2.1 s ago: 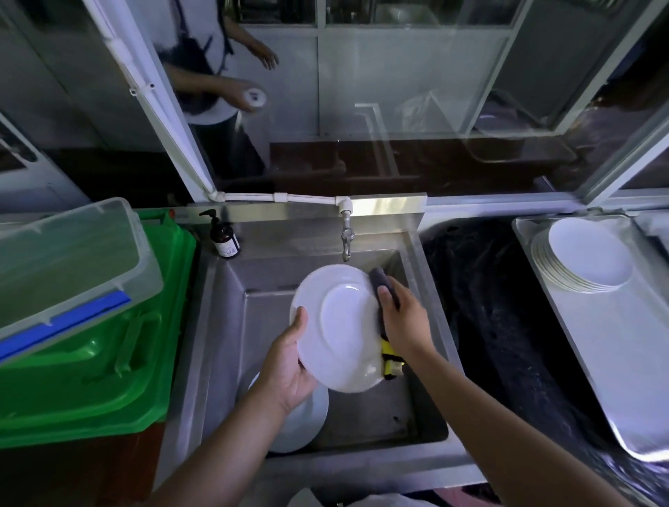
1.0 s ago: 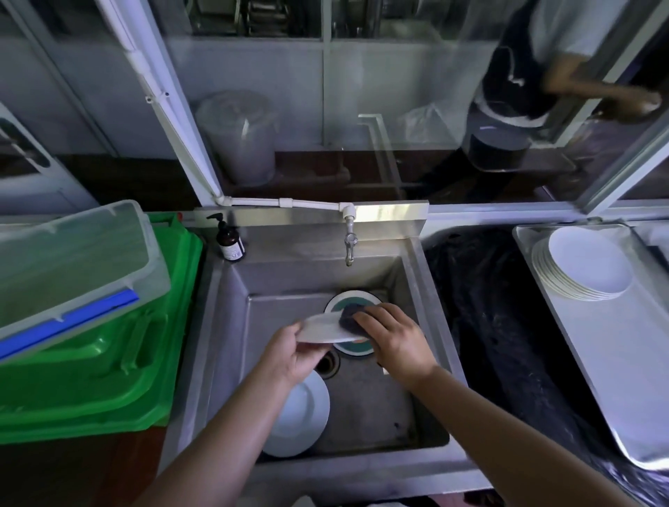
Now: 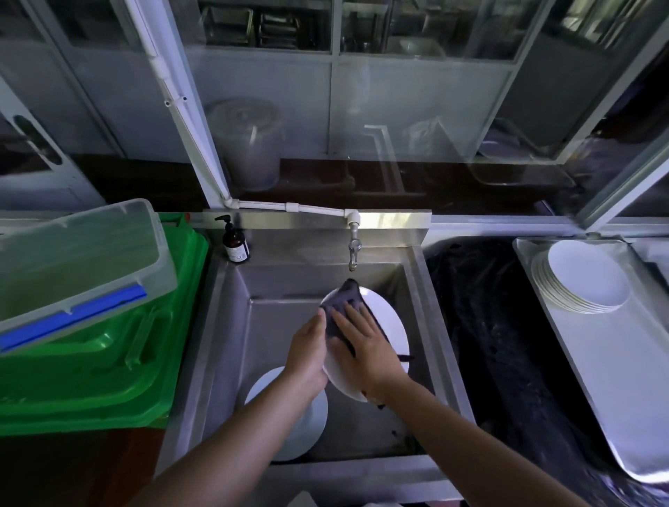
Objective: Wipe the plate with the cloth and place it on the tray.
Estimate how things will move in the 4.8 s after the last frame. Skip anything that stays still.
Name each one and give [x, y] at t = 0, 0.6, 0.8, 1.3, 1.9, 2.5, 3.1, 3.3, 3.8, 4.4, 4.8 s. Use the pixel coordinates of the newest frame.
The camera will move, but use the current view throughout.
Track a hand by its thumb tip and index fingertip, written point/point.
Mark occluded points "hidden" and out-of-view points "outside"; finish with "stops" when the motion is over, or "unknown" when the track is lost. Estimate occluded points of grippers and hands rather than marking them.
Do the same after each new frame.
small white plate: [364, 343] [355, 349] [344, 347] [382, 366] [471, 366] [551, 312] [567, 281] [569, 279] [576, 273] [581, 270] [581, 270]
dark gray cloth: [346, 314] [342, 324] [345, 347] [396, 380] [531, 394] outside outside outside outside [647, 345] [548, 363]
left hand: [324, 309]/[339, 318] [312, 318]/[327, 330] [302, 318]/[321, 333] [349, 374]/[352, 370] [476, 395]/[458, 369] [576, 333]/[556, 310] [589, 291]/[574, 278] [592, 292]/[582, 282] [604, 284]/[589, 277] [577, 317]/[570, 322] [493, 359]/[496, 358]
right hand: [333, 336]/[334, 307] [332, 352]/[327, 323] [336, 406]/[331, 354] [400, 427]/[383, 390] [567, 435]/[522, 403] outside outside outside outside outside/[643, 328] [574, 376]/[546, 344]

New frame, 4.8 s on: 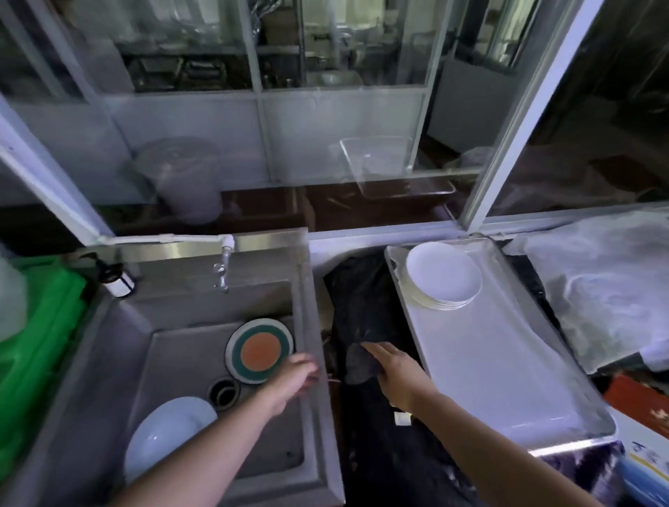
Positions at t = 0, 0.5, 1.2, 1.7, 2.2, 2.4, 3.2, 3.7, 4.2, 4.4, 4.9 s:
dark gray cloth: [363, 363] [236, 418] [219, 405] [199, 422] [193, 431] [194, 430] [213, 415] [191, 370] [118, 381] [116, 376] [156, 361]
pale blue deep plate: [171, 440] [171, 440] [171, 440] [171, 440] [172, 445] [173, 446] [170, 432] [142, 398] [131, 374] stops
left hand: [315, 366]/[321, 364] [167, 428]/[178, 428] [134, 444]/[143, 429] [124, 456]/[134, 427] [149, 449]/[147, 420] [148, 442]/[138, 427] [162, 421]/[174, 413] [119, 390]/[129, 386] [76, 366]/[121, 367] [76, 361]/[122, 364] [79, 352]/[120, 357]
right hand: [383, 373]/[363, 345] [259, 416]/[233, 387] [234, 409]/[215, 386] [211, 430]/[200, 410] [199, 442]/[197, 422] [200, 440]/[198, 421] [219, 426]/[217, 405] [203, 378]/[195, 353] [85, 416]/[113, 380] [91, 396]/[116, 366] [133, 381]/[149, 358]

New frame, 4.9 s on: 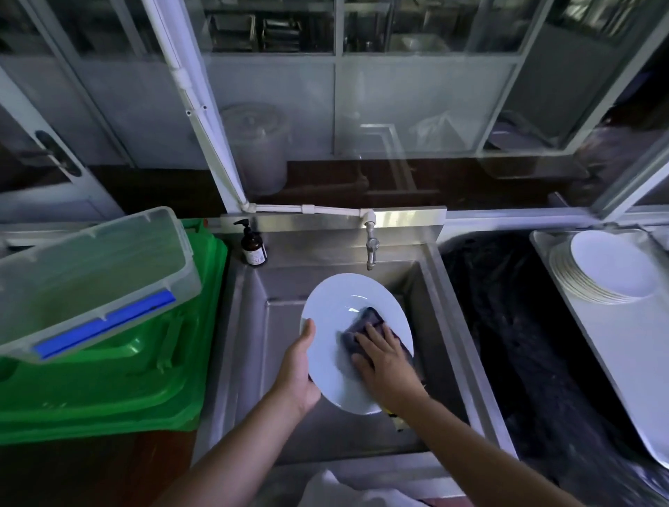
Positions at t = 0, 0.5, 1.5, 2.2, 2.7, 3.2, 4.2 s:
dark gray cloth: [368, 335] [360, 338] [351, 330] [339, 327] [359, 334] [359, 328] [345, 331]
pale blue deep plate: [356, 343] [358, 332] [356, 314] [355, 310] [353, 328] [351, 316] [350, 317]
left hand: [313, 320]/[342, 327] [323, 316]/[349, 321] [336, 311]/[356, 316] [320, 306]/[347, 312] [301, 311]/[329, 315] [310, 308]/[334, 309] [303, 306]/[337, 312]
right hand: [354, 352]/[355, 330] [347, 346]/[349, 327] [360, 351]/[349, 325] [347, 360]/[335, 325] [355, 383]/[350, 332] [367, 356]/[350, 334] [350, 386]/[340, 334]

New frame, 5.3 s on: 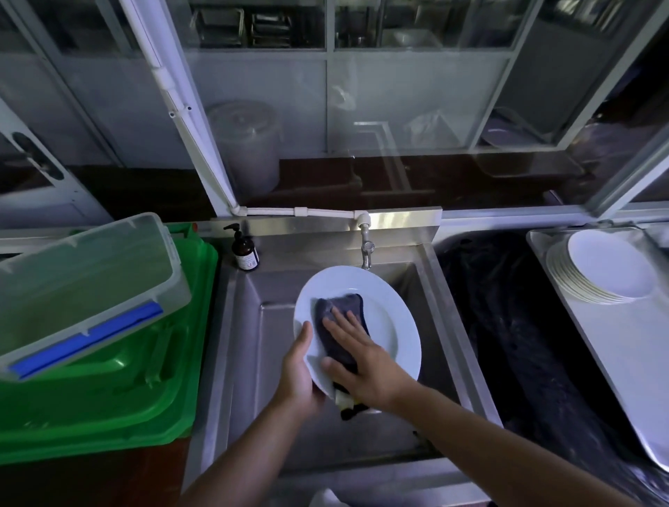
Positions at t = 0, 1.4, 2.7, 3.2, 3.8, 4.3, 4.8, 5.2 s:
dark gray cloth: [341, 328] [378, 317] [373, 334] [348, 348] [352, 352] [369, 344] [377, 342] [390, 317]
pale blue deep plate: [358, 338] [344, 334] [354, 326] [353, 332] [343, 337] [352, 338] [350, 349] [370, 372]
left hand: [313, 323]/[343, 319] [301, 320]/[328, 318] [313, 313]/[329, 309] [313, 328]/[340, 332] [299, 328]/[324, 332] [317, 331]/[318, 337] [369, 360]/[361, 358] [347, 328]/[351, 365]
right hand: [323, 359]/[327, 314] [366, 336]/[365, 311] [393, 366]/[372, 342] [347, 403]/[339, 345] [348, 412]/[337, 354] [385, 369]/[363, 346] [396, 355]/[374, 340] [384, 338]/[383, 300]

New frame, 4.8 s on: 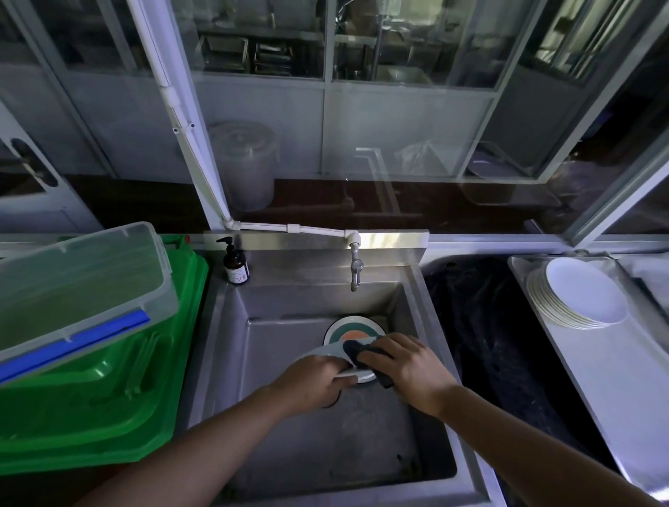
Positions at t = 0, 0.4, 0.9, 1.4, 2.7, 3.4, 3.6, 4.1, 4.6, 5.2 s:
dark gray cloth: [363, 355] [376, 332] [329, 332] [372, 317] [354, 302] [347, 338] [358, 323] [363, 312] [327, 337] [342, 352]
pale blue deep plate: [337, 363] [355, 387] [341, 346] [347, 365] [351, 374] [333, 349] [339, 361] [337, 363] [308, 338] [346, 378]
left hand: [355, 374]/[346, 372] [333, 341]/[337, 379] [298, 323]/[327, 339] [297, 326]/[320, 342] [308, 326]/[326, 349] [277, 320]/[309, 327] [288, 321]/[314, 336] [290, 324]/[307, 341] [266, 320]/[290, 323] [330, 402]/[324, 353]
right hand: [381, 370]/[360, 353] [370, 353]/[370, 315] [325, 369]/[319, 343] [373, 318]/[379, 303] [358, 309]/[358, 291] [355, 366]/[354, 339] [369, 334]/[370, 311] [368, 318]/[365, 303] [339, 382]/[331, 340] [364, 355]/[346, 336]

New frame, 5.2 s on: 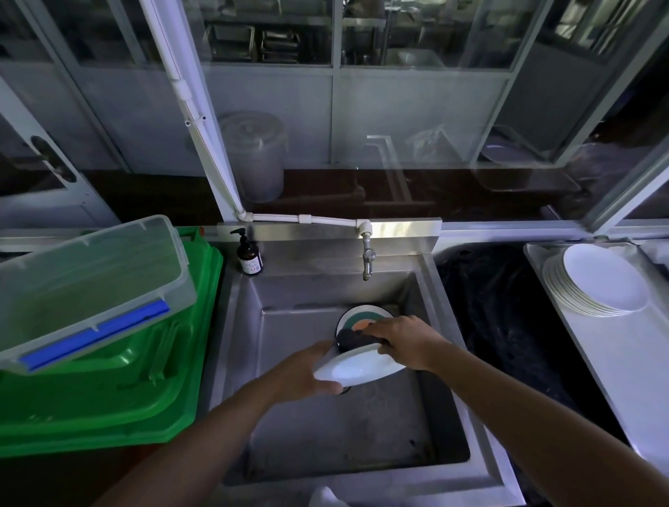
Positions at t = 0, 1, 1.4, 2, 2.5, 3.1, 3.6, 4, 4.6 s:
dark gray cloth: [355, 340] [347, 339] [353, 350] [334, 348] [362, 352] [436, 378] [612, 392] outside outside
pale blue deep plate: [360, 365] [359, 364] [348, 349] [345, 331] [336, 341] [414, 366] [566, 370] [629, 381] outside
left hand: [345, 387]/[338, 341] [320, 340]/[338, 345] [306, 332]/[327, 339] [297, 319]/[331, 325] [290, 326]/[312, 329] [388, 383]/[384, 369] [539, 388]/[527, 363] [598, 390]/[587, 364] outside/[657, 371]
right hand: [378, 342]/[359, 324] [360, 364]/[343, 333] [363, 377]/[351, 354] [324, 380]/[324, 344] [381, 370]/[363, 351] [457, 391]/[441, 373] [647, 425]/[618, 396] outside outside

